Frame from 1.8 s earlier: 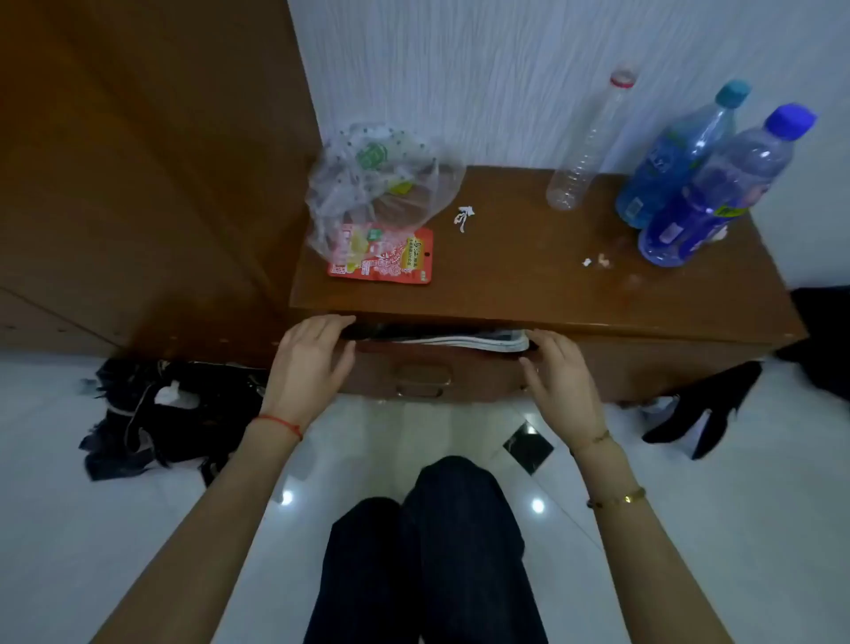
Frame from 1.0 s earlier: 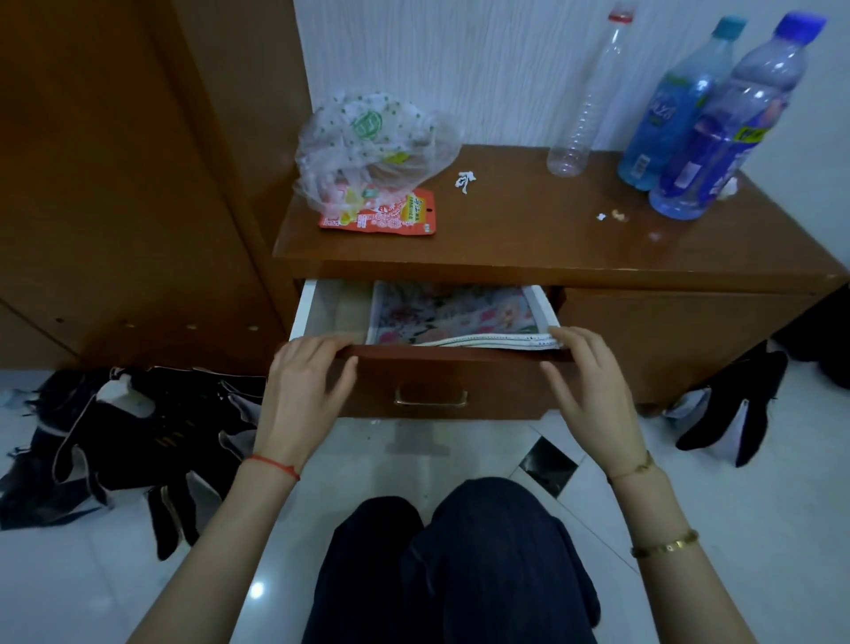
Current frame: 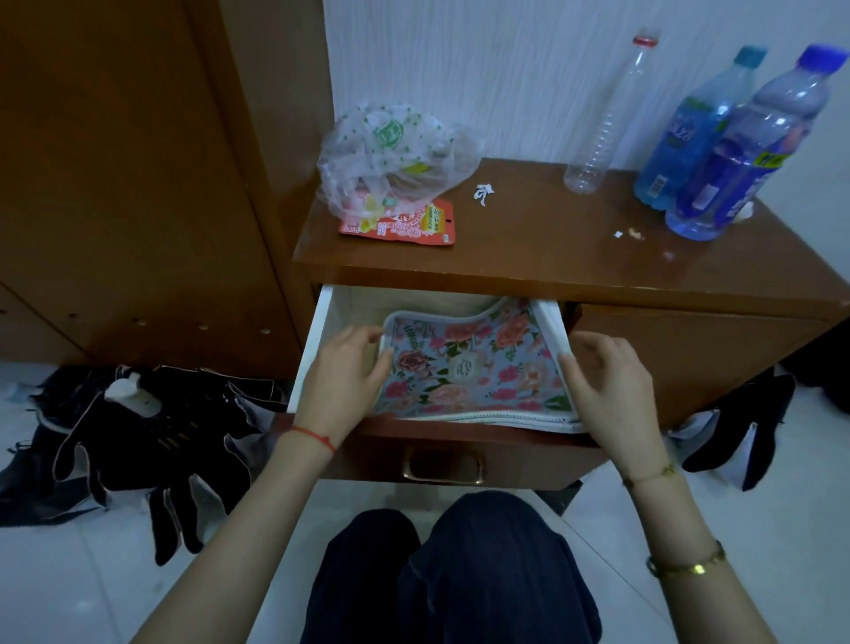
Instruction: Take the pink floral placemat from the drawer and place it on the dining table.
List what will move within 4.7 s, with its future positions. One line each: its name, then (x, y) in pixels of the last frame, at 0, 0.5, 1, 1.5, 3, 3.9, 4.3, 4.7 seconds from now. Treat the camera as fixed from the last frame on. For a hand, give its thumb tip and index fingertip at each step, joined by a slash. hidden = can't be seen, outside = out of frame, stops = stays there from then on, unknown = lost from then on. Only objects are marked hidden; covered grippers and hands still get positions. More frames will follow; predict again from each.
pink floral placemat: (471, 365) (467, 378) (466, 386) (459, 388) hidden hidden hidden hidden
left hand: (389, 347)/(384, 331) (386, 372)/(368, 374) (390, 391)/(373, 404) (366, 386)/(354, 376) unknown
right hand: (564, 354)/(575, 332) (551, 369)/(563, 339) (564, 376)/(572, 349) (589, 384)/(594, 374) unknown

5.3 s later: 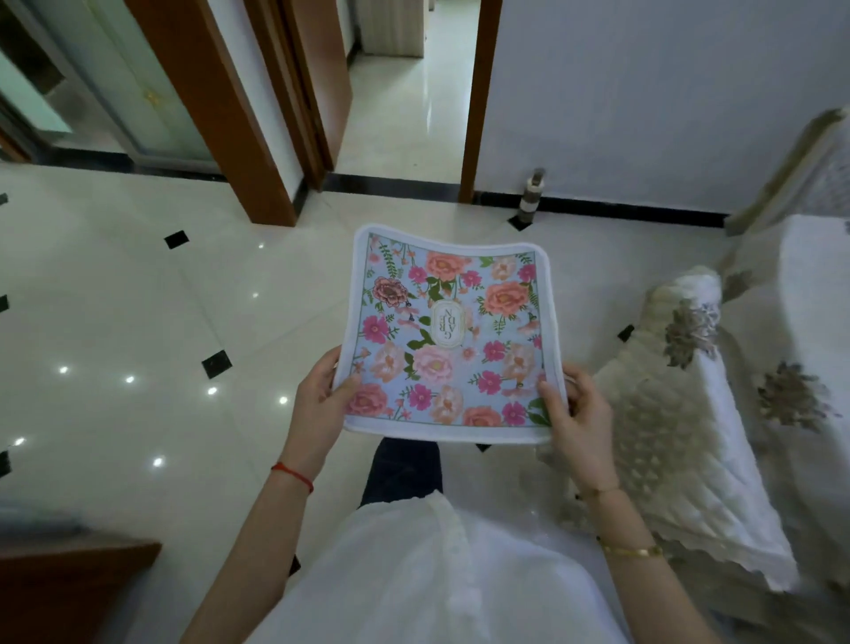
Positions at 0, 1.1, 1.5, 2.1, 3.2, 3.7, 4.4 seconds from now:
pink floral placemat: (449, 335) (659, 57) (745, 44) outside outside outside outside
left hand: (361, 376)/(365, 348) (595, 56)/(601, 50) (681, 39)/(688, 37) (823, 6)/(838, 7) outside outside outside
right hand: (541, 383)/(547, 368) (696, 102)/(705, 104) (767, 85)/(777, 88) outside outside outside outside

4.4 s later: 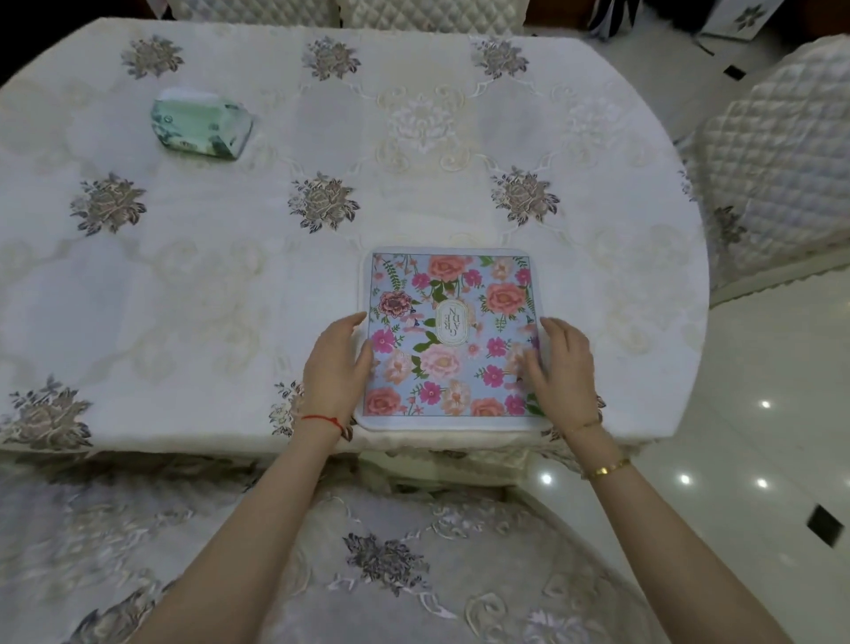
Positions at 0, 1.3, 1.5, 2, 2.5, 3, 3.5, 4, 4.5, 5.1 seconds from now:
left hand: (371, 337)/(362, 311) (411, 307)/(395, 267) (424, 337)/(411, 297) (415, 393)/(397, 344) (399, 413)/(380, 368) (424, 342)/(414, 305) (395, 322)/(385, 288) (417, 277)/(405, 247) (416, 335)/(408, 297) (405, 385)/(393, 344)
right hand: (529, 349)/(545, 323) (494, 301)/(503, 268) (473, 330)/(485, 292) (489, 392)/(508, 344) (533, 413)/(546, 374) (465, 343)/(477, 305) (499, 312)/(508, 279) (453, 288)/(465, 248) (475, 334)/(483, 295) (499, 386)/(510, 342)

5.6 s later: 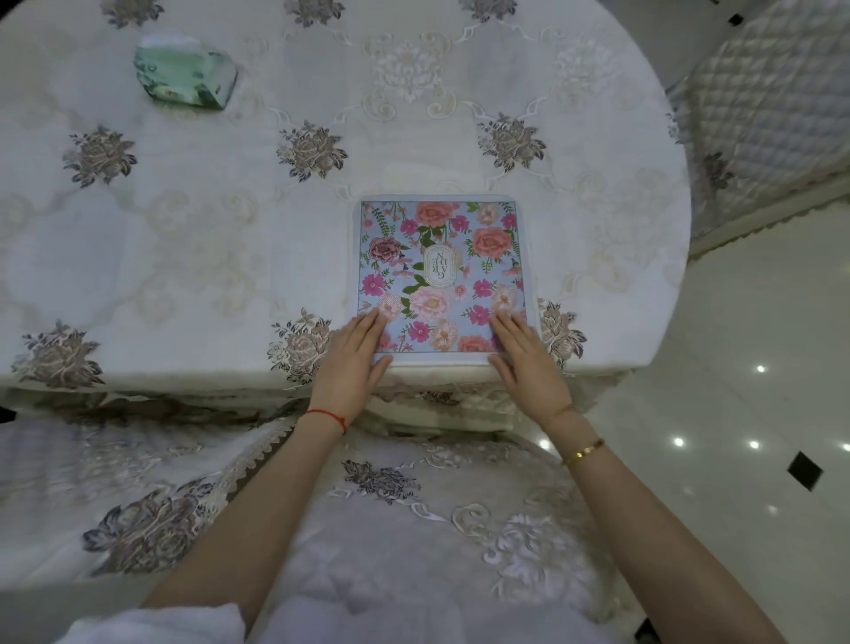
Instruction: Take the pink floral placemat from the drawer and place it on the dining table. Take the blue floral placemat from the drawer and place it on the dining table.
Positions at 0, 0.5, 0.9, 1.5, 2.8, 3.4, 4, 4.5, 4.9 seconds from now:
left hand: (390, 353)/(379, 314) (381, 371)/(381, 340) (478, 435)/(484, 404) outside outside outside outside outside outside
right hand: (489, 354)/(495, 316) (537, 379)/(547, 345) (668, 485)/(679, 454) outside outside outside outside outside outside

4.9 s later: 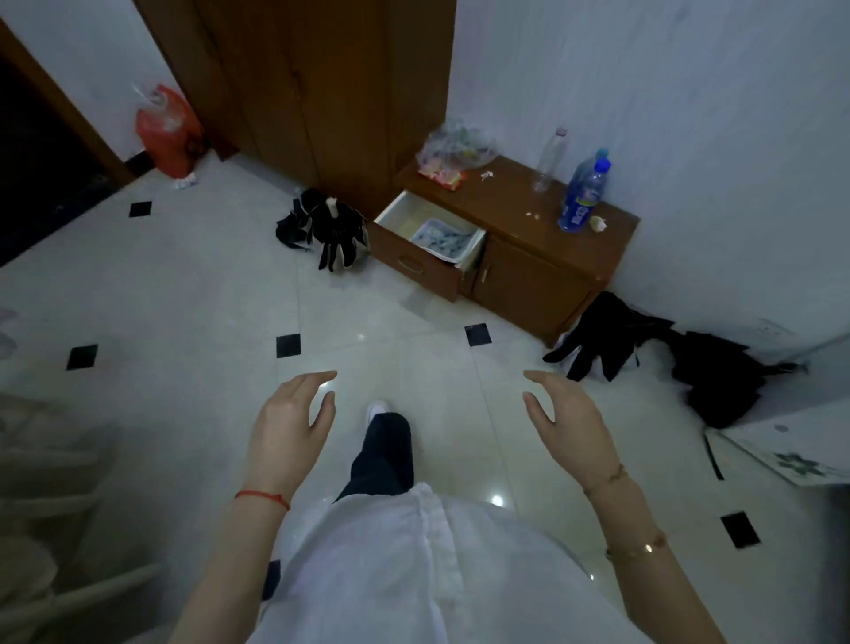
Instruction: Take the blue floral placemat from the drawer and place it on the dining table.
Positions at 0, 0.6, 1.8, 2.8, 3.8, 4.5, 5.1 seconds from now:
blue floral placemat: (442, 239) (442, 239) (442, 239) (437, 239) (426, 214) (461, 142) (419, 168)
left hand: (325, 399)/(330, 378) (330, 157)/(336, 149) (401, 151)/(407, 149) (400, 235)/(393, 238) (384, 200)/(390, 200) (406, 112)/(425, 106) (410, 123)/(425, 116)
right hand: (528, 400)/(528, 379) (459, 193)/(460, 183) (465, 187)/(471, 190) (459, 247)/(467, 244) (450, 236)/(461, 233) (469, 182)/(485, 181) (364, 203)/(375, 207)

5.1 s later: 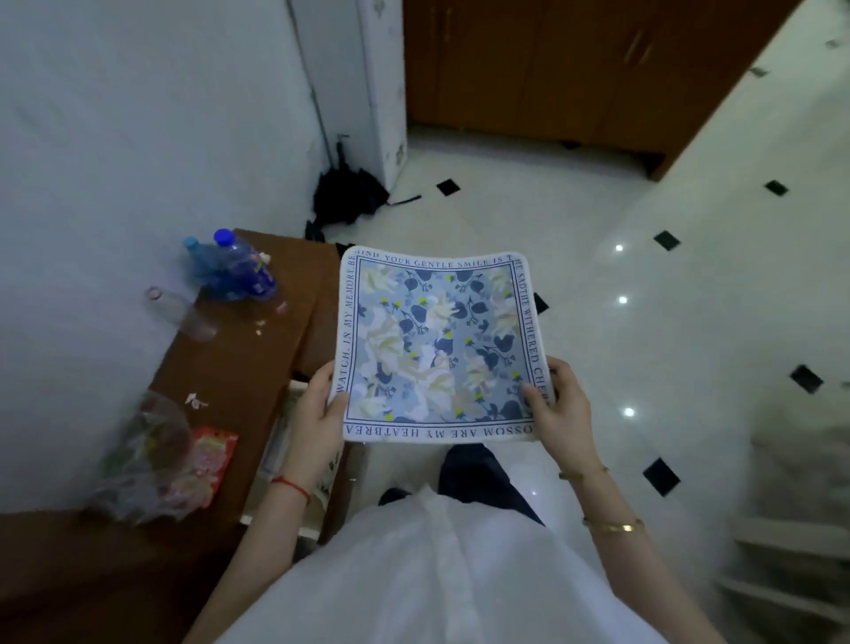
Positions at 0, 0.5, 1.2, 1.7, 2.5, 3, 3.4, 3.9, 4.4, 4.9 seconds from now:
blue floral placemat: (440, 344) (714, 476) outside outside outside outside outside outside outside outside
left hand: (350, 393)/(358, 359) (580, 439)/(617, 416) outside outside outside outside outside outside outside outside
right hand: (525, 383)/(534, 361) (762, 588)/(791, 580) outside outside outside outside outside outside outside outside

